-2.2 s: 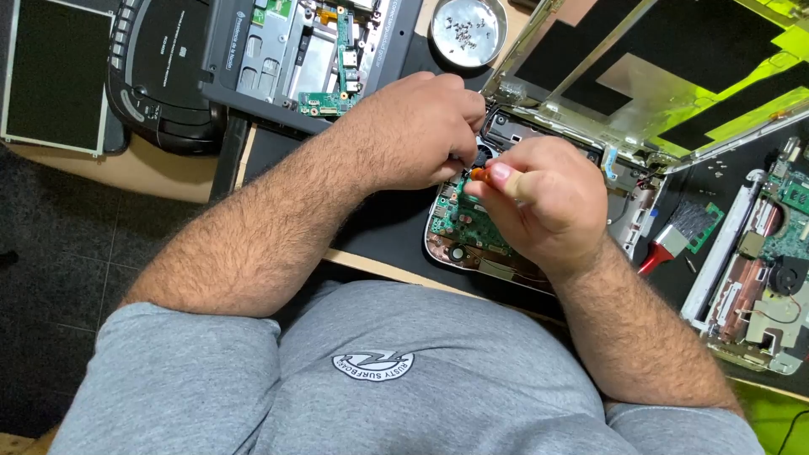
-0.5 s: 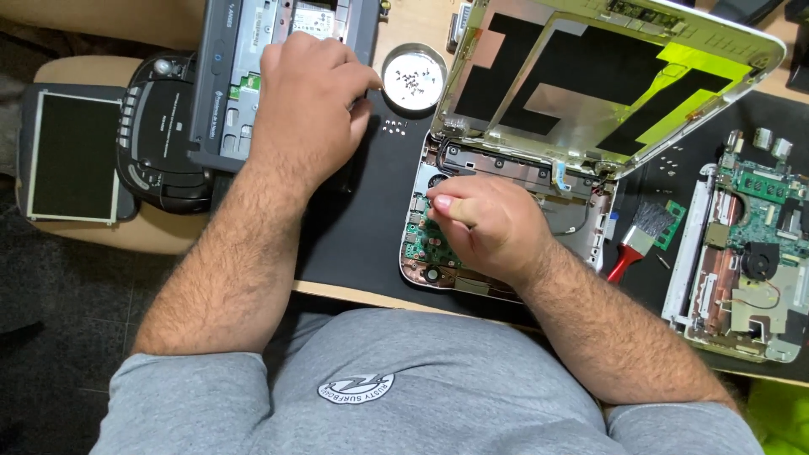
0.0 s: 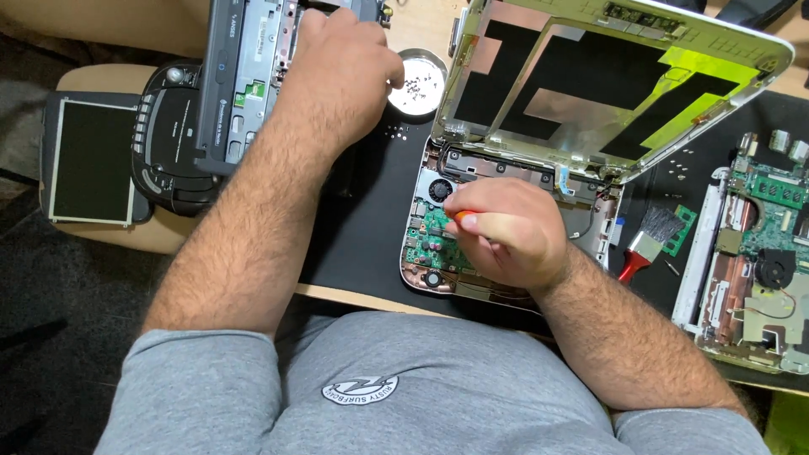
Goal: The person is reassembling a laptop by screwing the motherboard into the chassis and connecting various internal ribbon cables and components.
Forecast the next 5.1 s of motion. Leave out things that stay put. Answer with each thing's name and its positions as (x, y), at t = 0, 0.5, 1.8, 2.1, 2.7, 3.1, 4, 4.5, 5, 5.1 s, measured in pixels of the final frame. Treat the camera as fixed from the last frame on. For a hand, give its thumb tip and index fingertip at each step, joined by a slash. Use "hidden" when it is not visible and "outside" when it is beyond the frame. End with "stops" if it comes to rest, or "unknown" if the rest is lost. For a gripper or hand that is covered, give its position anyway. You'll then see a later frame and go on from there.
orange and red screwdriver: (461, 217) (468, 212) (473, 207) (477, 201) (528, 192) stops
left hand: (372, 83)/(396, 91) (396, 93)/(395, 71) (381, 84)/(399, 72) (401, 66)/(394, 65) (450, 156)/(432, 148) (454, 167)/(438, 158) (457, 166)/(437, 160) (456, 168)/(436, 162) (457, 174)/(436, 165) (460, 177)/(439, 169)
right hand: (451, 220)/(467, 220) (458, 215)/(472, 215) (460, 211)/(476, 206) (465, 207)/(483, 201) (525, 207)/(586, 207) (526, 209)/(587, 211) (526, 207)/(587, 206) (525, 204)/(583, 203) (522, 205)/(584, 201) (517, 206)/(583, 201)

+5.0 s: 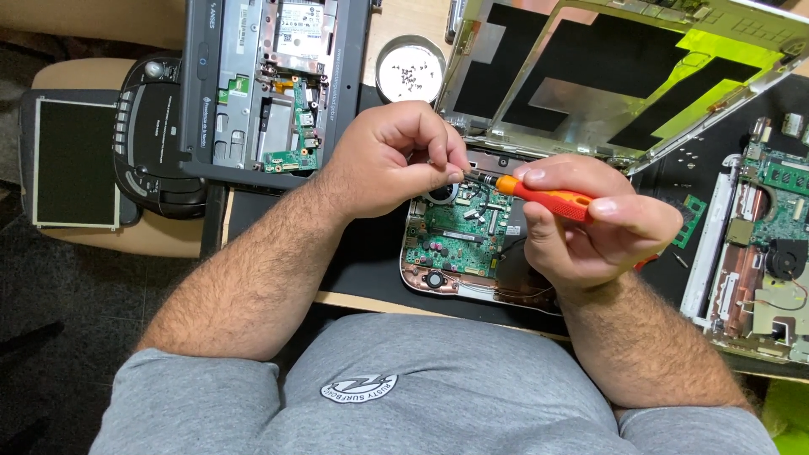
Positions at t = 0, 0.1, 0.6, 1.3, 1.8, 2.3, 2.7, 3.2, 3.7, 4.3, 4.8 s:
orange and red screwdriver: (533, 195) (534, 193) (527, 191) (447, 147) (444, 147) (437, 147) (429, 146) (426, 152) (444, 134) (440, 137) (431, 147)
left hand: (460, 173)/(438, 165) (463, 177)/(441, 169) (461, 182)/(451, 169) (400, 214)/(424, 189) (402, 221)/(400, 204) (399, 218)/(404, 201) (401, 218)/(409, 197) (402, 219)/(412, 194) (401, 226)/(414, 199) (405, 231)/(419, 199) (405, 224)/(411, 197)
right hand: (533, 209)/(604, 208) (527, 211)/(602, 208) (524, 208)/(590, 196) (442, 158)/(453, 129) (440, 153)/(446, 126) (431, 150)/(437, 127) (432, 149)/(427, 122) (419, 159)/(424, 151) (444, 136)/(464, 128) (425, 144)/(458, 136) (425, 150)/(440, 148)

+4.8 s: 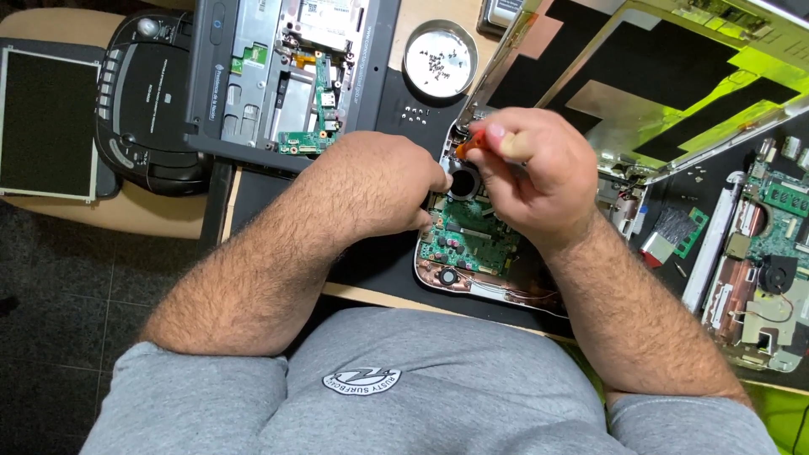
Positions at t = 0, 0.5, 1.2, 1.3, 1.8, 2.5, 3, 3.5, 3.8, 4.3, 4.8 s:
orange and red screwdriver: (473, 144) (485, 139) (480, 143) (475, 142) (485, 141) (488, 141) (485, 144) (484, 146) (494, 153) (537, 149) (564, 188)
left hand: (428, 221)/(434, 193) (428, 221)/(434, 190) (429, 221)/(434, 190) (429, 221)/(435, 191) (429, 221)/(434, 191) (430, 221)/(434, 188) (430, 223)/(436, 188) (430, 223)/(435, 189) (426, 214)/(434, 181) (434, 218)/(441, 173) (452, 173)/(437, 167)
right hand: (466, 147)/(484, 146) (473, 141)/(501, 138) (473, 142)/(495, 141) (472, 148)/(489, 148) (473, 140)/(502, 144) (476, 149)/(503, 139) (480, 145)/(497, 144) (477, 149)/(498, 145) (486, 151)/(505, 146) (536, 145)/(565, 139) (546, 196)/(536, 182)

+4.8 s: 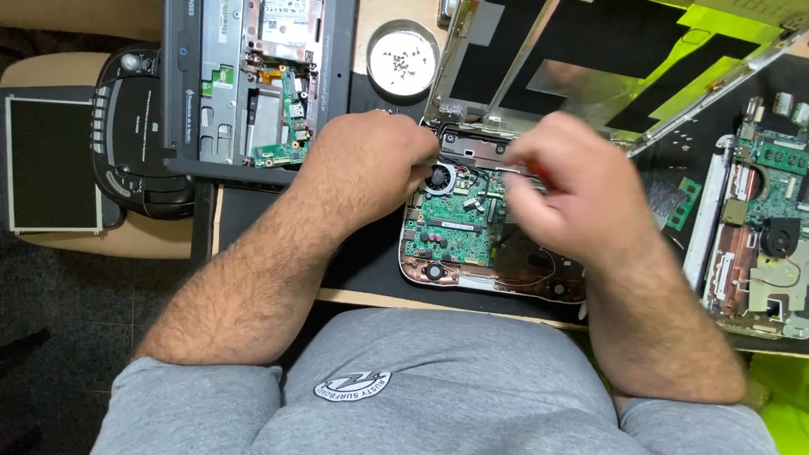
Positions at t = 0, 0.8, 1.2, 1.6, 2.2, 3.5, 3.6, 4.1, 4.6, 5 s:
black laptop display cable: (470, 162) (465, 163) (462, 163) (459, 162) (453, 157) (462, 162) stops
left hand: (427, 168)/(412, 164) (434, 152)/(427, 156) (427, 151)/(419, 161) (428, 151)/(418, 164) (425, 166)/(424, 167) (442, 130)/(423, 99) (437, 133)/(424, 99) (439, 132)/(422, 106) (431, 136)/(422, 106) (421, 138)/(416, 117)
right hand: (515, 180)/(506, 168) (475, 179)/(476, 166) (479, 170)/(480, 167) (475, 169)/(470, 169) (468, 174)/(459, 172) (478, 171)/(465, 133) (478, 173)/(462, 133) (475, 180)/(453, 138) (475, 179)/(454, 136) (473, 180)/(454, 126)

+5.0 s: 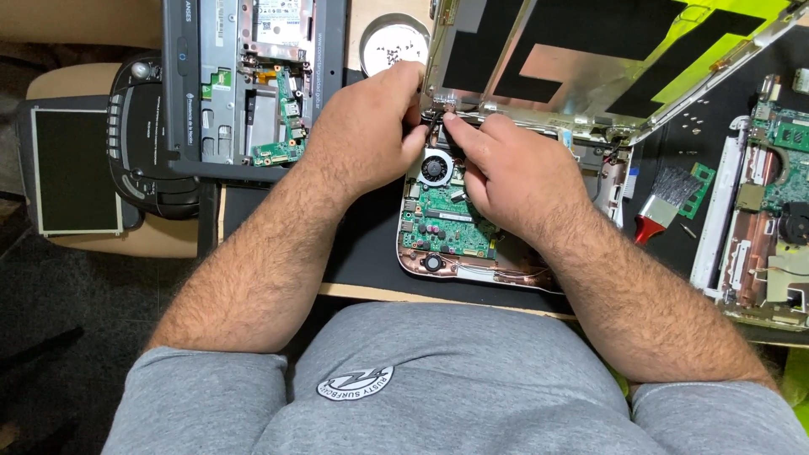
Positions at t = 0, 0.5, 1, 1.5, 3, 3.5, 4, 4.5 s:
orange and red screwdriver: hidden hidden (532, 144) hidden (485, 168) (484, 164) (478, 164) hidden
left hand: (417, 130)/(410, 109) (426, 122)/(413, 103) (430, 136)/(419, 97) (449, 165)/(447, 160) (437, 156)/(428, 157) stops
right hand: (472, 171)/(451, 116) (471, 172)/(448, 116) (507, 142)/(494, 120) (476, 193)/(474, 174) (467, 172)/(473, 169) (464, 166)/(472, 161) (461, 166)/(476, 167) (458, 167)/(474, 172)

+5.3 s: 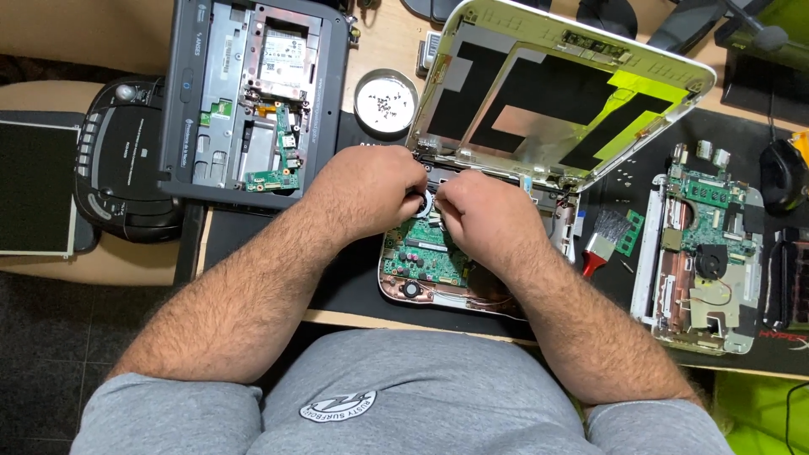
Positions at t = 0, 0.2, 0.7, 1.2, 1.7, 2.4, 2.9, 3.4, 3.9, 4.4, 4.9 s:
black laptop display cable: (432, 186) (436, 188) (438, 190) (438, 190) (437, 190) (446, 194) stops
left hand: (419, 197)/(413, 197) (418, 201)/(415, 195) (419, 201)/(417, 197) (419, 200)/(417, 197) (419, 201)/(416, 198) (425, 215)/(420, 211) (429, 211)/(426, 215) (424, 204)/(428, 191) (428, 207)/(428, 193) (425, 203)/(421, 194) (426, 187)/(418, 189)
right hand: (445, 204)/(445, 205) (451, 203)/(448, 195) (453, 212)/(450, 211) (452, 212)/(449, 212) (448, 212)/(446, 212) (449, 223)/(462, 222) (456, 214)/(456, 212) (471, 199)/(470, 193) (465, 208)/(462, 204) (464, 203)/(454, 201) (468, 203)/(475, 204)

